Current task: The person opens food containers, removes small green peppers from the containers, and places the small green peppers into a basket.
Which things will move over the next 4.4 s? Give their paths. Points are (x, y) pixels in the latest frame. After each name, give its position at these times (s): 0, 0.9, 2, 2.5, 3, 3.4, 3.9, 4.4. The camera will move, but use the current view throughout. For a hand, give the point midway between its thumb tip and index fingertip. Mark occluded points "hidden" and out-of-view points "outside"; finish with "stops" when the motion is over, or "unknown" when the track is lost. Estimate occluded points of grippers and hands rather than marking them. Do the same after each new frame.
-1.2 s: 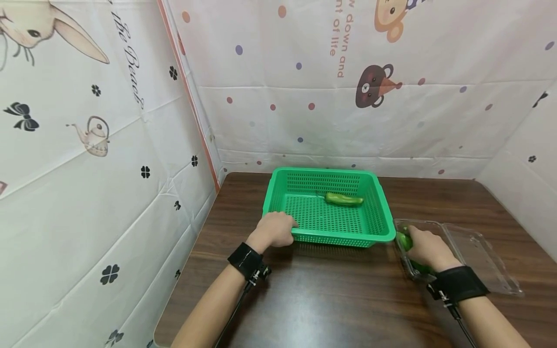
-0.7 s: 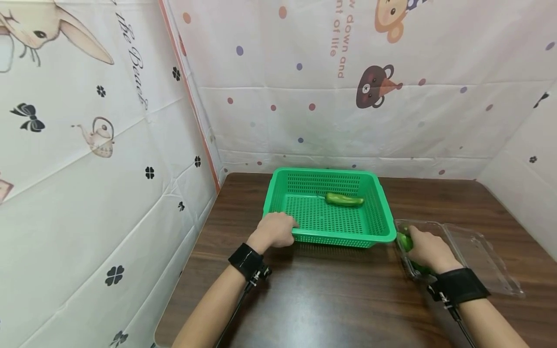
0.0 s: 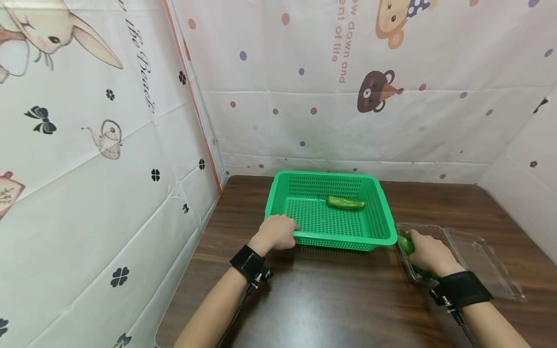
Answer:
small green pepper: (408, 246) (408, 246) (417, 231) (421, 221) (416, 211) (411, 205) (402, 197) (391, 195)
right hand: (415, 249) (411, 248) (423, 237) (425, 228) (421, 216) (416, 209) (408, 200) (396, 199)

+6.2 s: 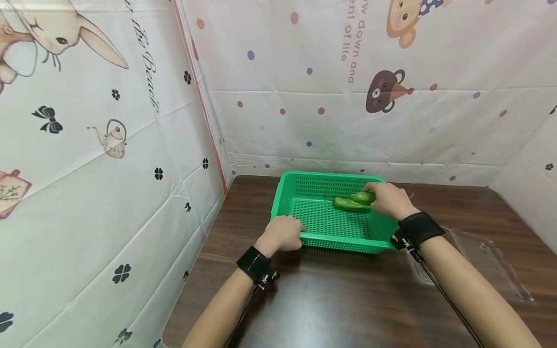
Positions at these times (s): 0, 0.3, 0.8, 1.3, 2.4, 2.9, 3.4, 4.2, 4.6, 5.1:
small green pepper: (364, 197) (362, 196) (358, 195) (355, 197) (350, 207) (347, 211) (345, 213) stops
right hand: (372, 197) (370, 195) (366, 194) (363, 196) (356, 205) (354, 208) (352, 215) stops

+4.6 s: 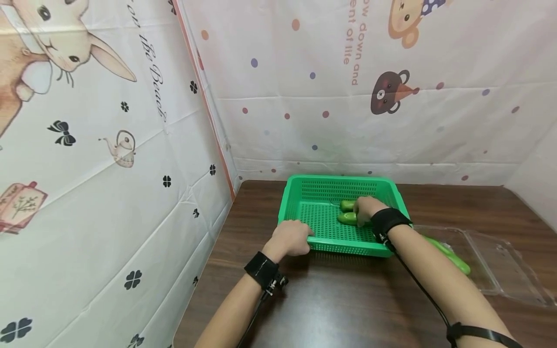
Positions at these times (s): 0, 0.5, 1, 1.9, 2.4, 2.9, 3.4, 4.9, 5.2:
right hand: (359, 220) (360, 222) (363, 220) (366, 208) (375, 207) (383, 208) (393, 213) (430, 244) (438, 247)

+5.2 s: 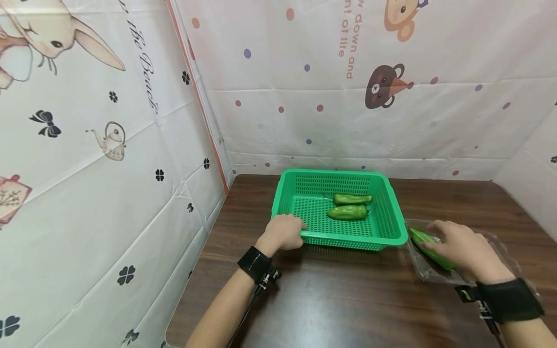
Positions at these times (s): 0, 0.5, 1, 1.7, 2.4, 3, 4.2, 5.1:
small green pepper: (431, 248) (428, 246) (427, 245) (424, 242) (426, 244) (426, 244) (427, 243) (431, 233)
right hand: (429, 240) (435, 248) (438, 251) (438, 250) (437, 252) (439, 253) (439, 255) (440, 243)

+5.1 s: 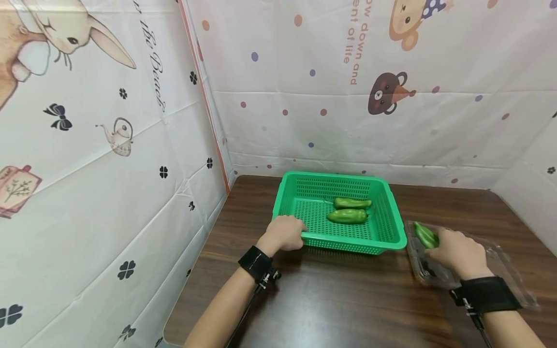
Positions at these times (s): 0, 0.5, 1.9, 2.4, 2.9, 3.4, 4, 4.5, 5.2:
small green pepper: (429, 238) (433, 229) (407, 202) (390, 202) (379, 202) (367, 202) (362, 200) (357, 205) (349, 213)
right hand: (438, 248) (441, 240) (416, 209) (401, 204) (390, 204) (378, 203) (372, 199) (366, 205) (358, 211)

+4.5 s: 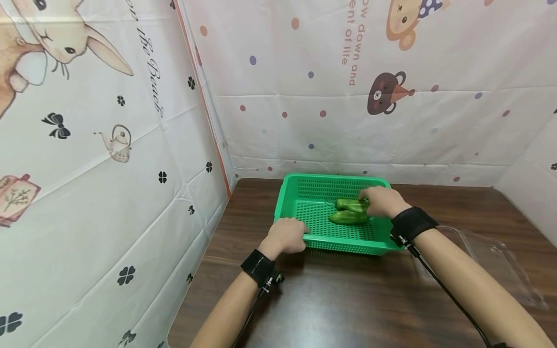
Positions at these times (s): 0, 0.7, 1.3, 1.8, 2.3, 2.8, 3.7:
small green pepper: (358, 206) (350, 214) (345, 216) stops
right hand: (367, 206) (359, 212) (357, 218) (356, 219) (357, 221) (358, 224) (362, 225)

